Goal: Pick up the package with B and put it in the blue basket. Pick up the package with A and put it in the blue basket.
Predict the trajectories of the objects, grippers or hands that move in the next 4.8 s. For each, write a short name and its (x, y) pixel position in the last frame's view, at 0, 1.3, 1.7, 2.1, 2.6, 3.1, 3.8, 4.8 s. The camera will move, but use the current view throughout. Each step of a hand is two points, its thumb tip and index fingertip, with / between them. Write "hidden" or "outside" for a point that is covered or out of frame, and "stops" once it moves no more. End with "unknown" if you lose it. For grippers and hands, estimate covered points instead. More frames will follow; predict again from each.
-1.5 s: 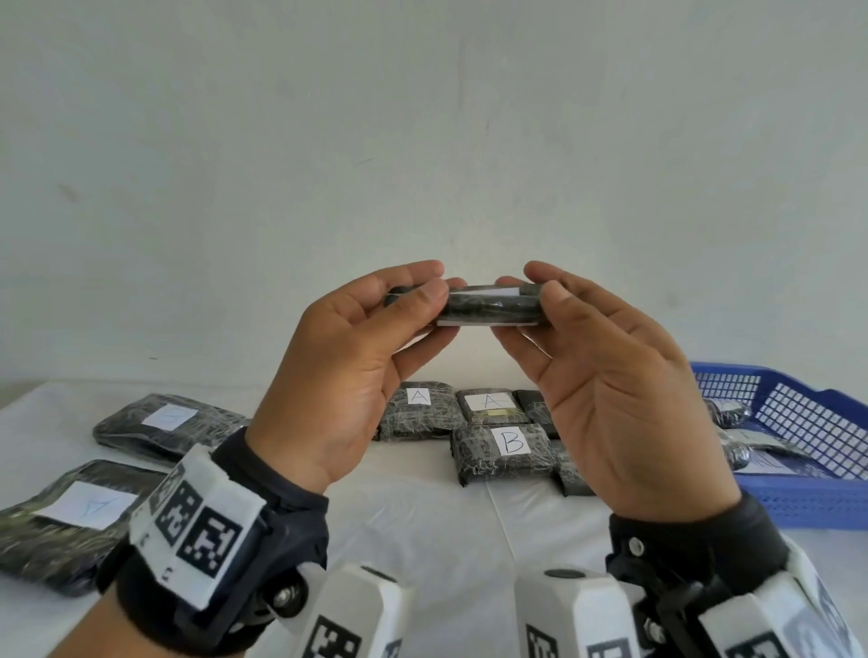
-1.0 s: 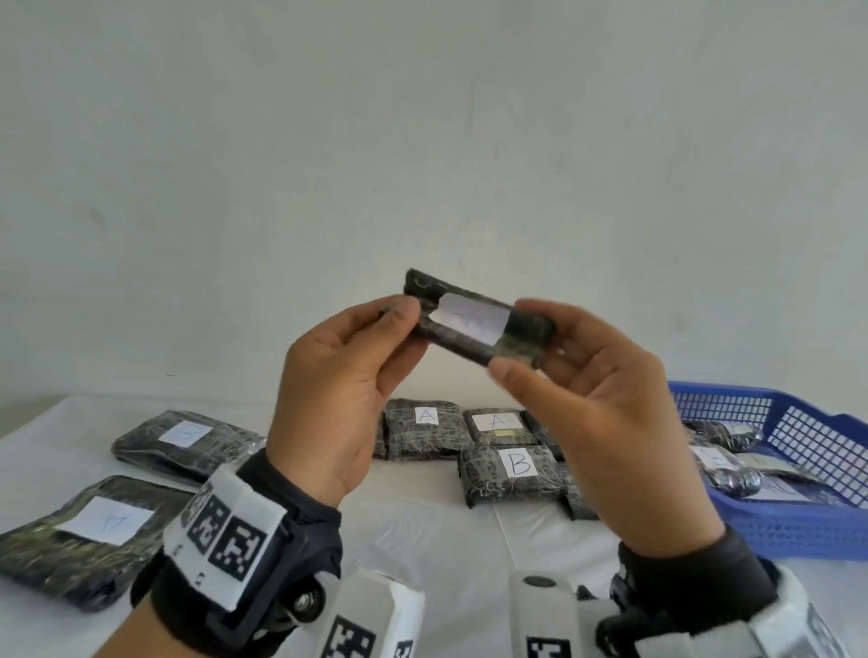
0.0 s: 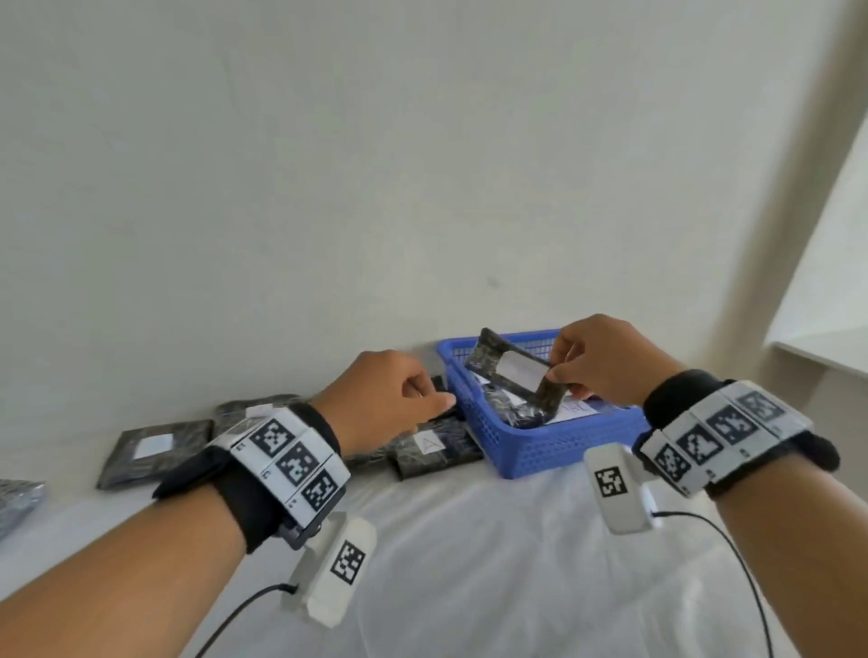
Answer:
flat dark wrapped package labeled A: hidden hidden hidden outside outside outside (64, 420) outside
left hand: (450, 395)/(430, 406) (448, 373)/(436, 348) (20, 479)/(27, 471) outside (31, 543)/outside (57, 263)/(111, 331) (172, 362)/(190, 351) (140, 320)/(167, 343)
right hand: (557, 373)/(561, 374) (467, 373)/(479, 351) (102, 568)/(148, 546) outside/(78, 615) outside/(7, 524) (235, 274)/(226, 283) (258, 347)/(256, 326) (194, 328)/(239, 337)

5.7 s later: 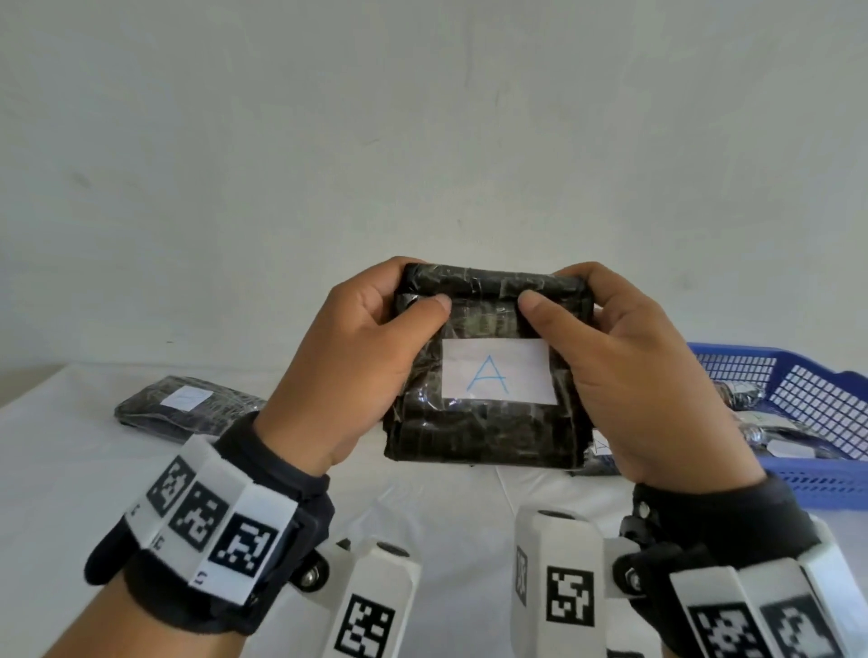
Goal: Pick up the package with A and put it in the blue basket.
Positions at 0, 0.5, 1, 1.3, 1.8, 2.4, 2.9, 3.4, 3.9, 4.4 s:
flat dark wrapped package labeled A: (490, 368) (491, 351) (498, 318) (500, 326) (499, 315) (491, 305) (486, 288) (481, 267) (476, 265) (496, 287)
left hand: (443, 302)/(463, 300) (454, 309)/(460, 288) (443, 299)/(448, 269) (462, 302)/(464, 267) (448, 310)/(461, 263) (453, 321)/(459, 262) (474, 338)/(452, 248) (439, 299)/(444, 229) (454, 314)/(446, 195) (444, 305)/(471, 324)
right hand: (528, 292)/(533, 310) (502, 305)/(530, 290) (535, 302)/(548, 264) (508, 289)/(542, 265) (528, 309)/(545, 252) (525, 307)/(533, 252) (484, 323)/(528, 238) (548, 293)/(541, 241) (492, 308)/(511, 237) (513, 330)/(556, 221)

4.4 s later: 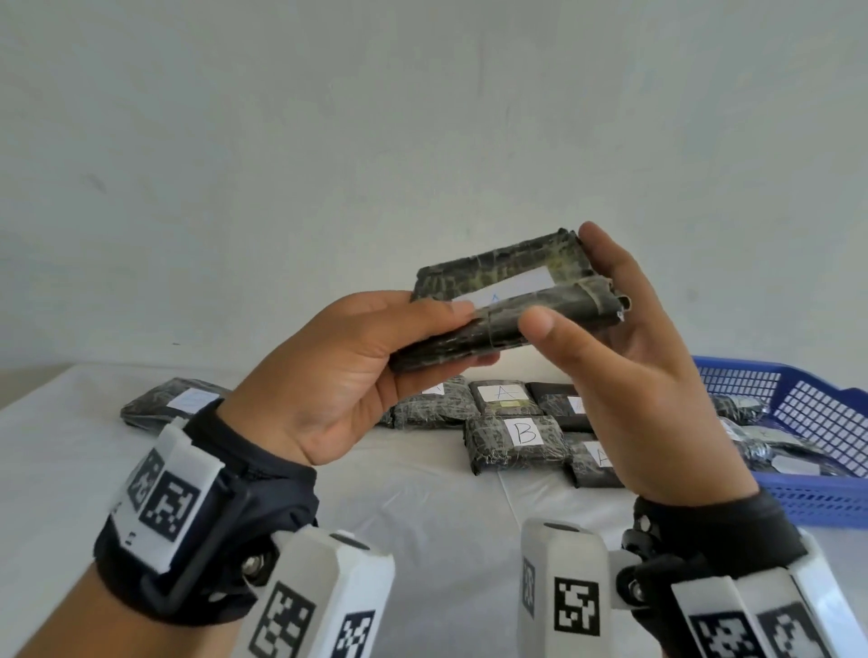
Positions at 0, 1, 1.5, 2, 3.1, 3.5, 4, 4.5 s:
flat dark wrapped package labeled A: (510, 298) (499, 296) (499, 302) (499, 293) (500, 344) (504, 356) (504, 325) (496, 301)
left hand: (459, 316)/(485, 335) (462, 294)/(478, 285) (460, 300)/(478, 295) (446, 271)/(477, 279) (459, 296)/(487, 294) (461, 317)/(488, 301) (472, 323)/(480, 284) (473, 328)/(476, 274)
right hand: (528, 342)/(568, 235) (515, 323)/(550, 238) (553, 300)/(527, 293) (582, 281)/(538, 278) (528, 308)/(531, 296) (551, 306)/(544, 296) (550, 308)/(553, 277) (531, 317)/(561, 239)

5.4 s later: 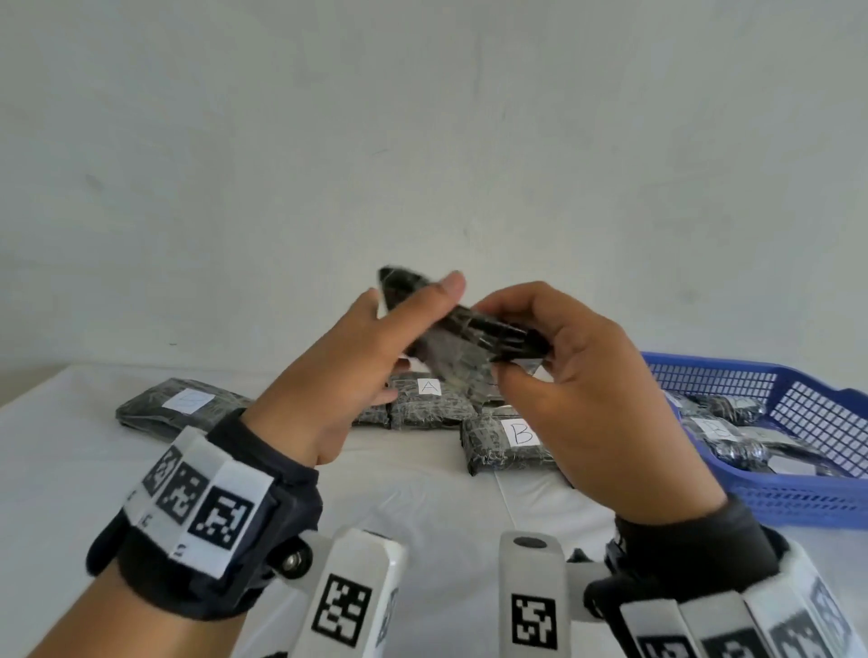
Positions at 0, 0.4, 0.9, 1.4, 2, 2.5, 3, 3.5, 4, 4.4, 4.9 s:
flat dark wrapped package labeled A: (458, 331) (490, 317) (494, 320) (495, 321) (498, 330) (490, 299) (487, 319) (496, 323) (504, 334) (487, 341) (512, 348)
left hand: (464, 277)/(431, 290) (451, 287)/(480, 295) (454, 292)/(480, 305) (471, 308)/(477, 313) (429, 306)/(467, 316) (430, 318)/(456, 322) (445, 330)/(476, 295) (447, 293)/(461, 317) (467, 311)/(462, 328) (479, 313)/(471, 337) (455, 298)/(483, 332)
right hand: (497, 367)/(471, 322) (541, 325)/(533, 281) (542, 321)/(538, 324) (508, 320)/(519, 321) (556, 331)/(541, 335) (528, 364)/(548, 249) (537, 307)/(489, 315) (551, 329)/(515, 339) (536, 330)/(495, 327) (517, 322)/(488, 323) (561, 311)/(557, 305)

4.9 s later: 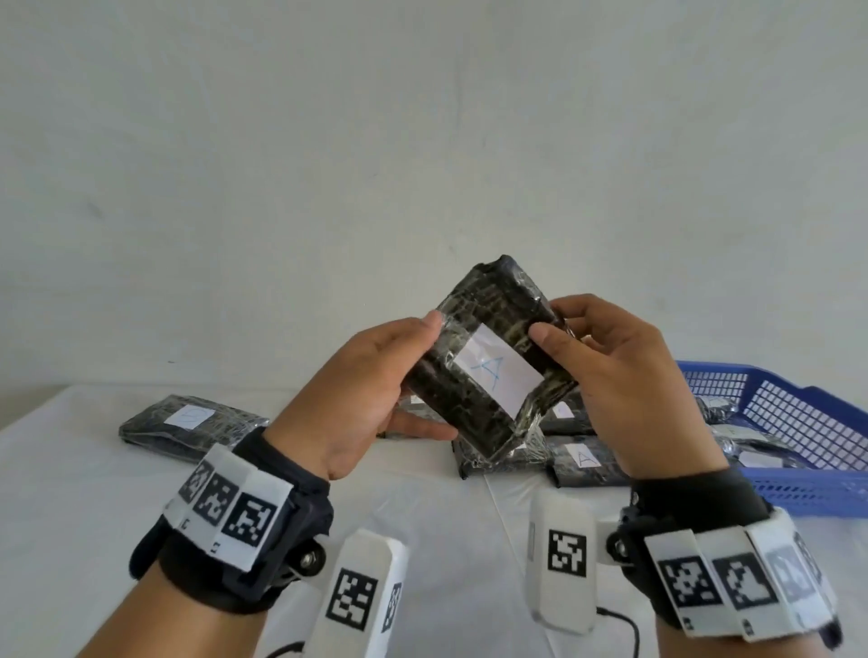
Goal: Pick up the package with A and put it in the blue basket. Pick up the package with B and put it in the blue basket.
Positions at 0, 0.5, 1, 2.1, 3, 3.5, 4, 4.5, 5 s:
flat dark wrapped package labeled A: (494, 361) (513, 346) (535, 370) (815, 442) (791, 467) (777, 457) stops
thick plastic-wrapped dark package labeled B: (191, 427) (191, 427) (191, 427) hidden hidden hidden hidden (208, 430) (238, 426)
left hand: (442, 317)/(468, 347) (528, 425)/(508, 378) (500, 363)/(501, 350) (721, 452)/(712, 447) (707, 457)/(700, 430) (722, 424)/(707, 414) (390, 357)/(378, 336) (223, 448)/(192, 380) (244, 472)/(242, 408)
right hand: (537, 326)/(533, 321) (521, 342)/(503, 322) (600, 345)/(608, 307) outside/(852, 426) (843, 457)/(788, 433) (773, 435)/(765, 437) (438, 392)/(444, 373) (225, 513)/(271, 521) (264, 483)/(277, 495)

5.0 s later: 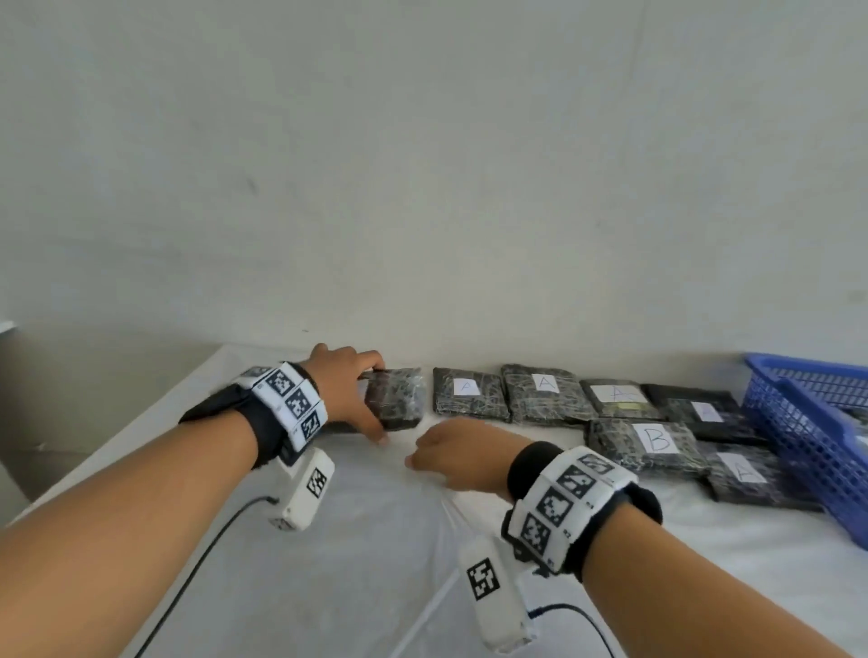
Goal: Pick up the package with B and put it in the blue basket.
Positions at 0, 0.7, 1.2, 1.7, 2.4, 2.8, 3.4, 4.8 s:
thick plastic-wrapped dark package labeled B: (385, 397) outside outside outside outside outside outside outside
left hand: (392, 443)/(380, 379) (638, 239)/(629, 245) (690, 302)/(638, 302) (715, 318)/(643, 303) (594, 253)/(604, 293) (642, 248)/(621, 306) (679, 303)/(618, 315) (696, 321)/(657, 289)
right hand: (414, 457)/(420, 467) (814, 331)/(832, 249) (832, 292)/(815, 287) (799, 297)/(813, 287) outside/(797, 325) outside/(795, 325) (751, 323)/(767, 313) (790, 311)/(795, 253)

